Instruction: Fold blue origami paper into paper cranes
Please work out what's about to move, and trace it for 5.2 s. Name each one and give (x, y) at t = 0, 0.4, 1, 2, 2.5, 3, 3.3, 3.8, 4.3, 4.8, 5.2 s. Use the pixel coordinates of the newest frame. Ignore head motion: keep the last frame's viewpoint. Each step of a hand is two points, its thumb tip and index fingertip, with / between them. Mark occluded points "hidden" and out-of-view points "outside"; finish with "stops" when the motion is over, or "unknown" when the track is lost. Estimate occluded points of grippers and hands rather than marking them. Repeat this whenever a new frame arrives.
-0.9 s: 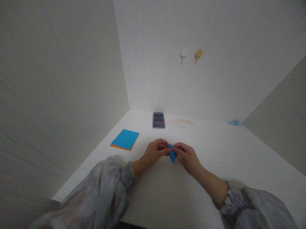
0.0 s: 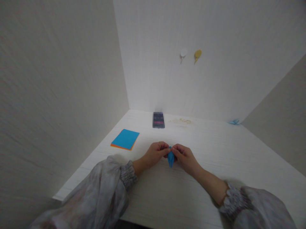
folded blue origami paper: (171, 157) (170, 157) (169, 156) (172, 153) (173, 154) (174, 156) (173, 153) stops
left hand: (172, 150)/(169, 151) (172, 151)/(169, 151) (172, 151)/(168, 150) (171, 149)/(168, 145) (171, 149)/(168, 146) (172, 153)/(168, 148) (171, 151)/(167, 147) (170, 151)/(167, 146) (171, 152)/(170, 148) stops
right hand: (171, 148)/(171, 154) (170, 149)/(171, 154) (170, 150)/(171, 154) (173, 150)/(173, 148) (175, 150)/(173, 149) (176, 153)/(172, 151) stops

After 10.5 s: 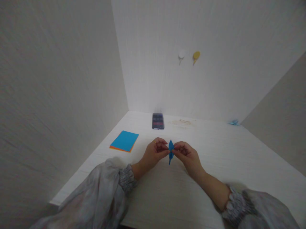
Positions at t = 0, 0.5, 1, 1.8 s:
left hand: (171, 152)/(166, 145) (171, 152)/(166, 143) (171, 153)/(170, 147) (173, 156)/(170, 150)

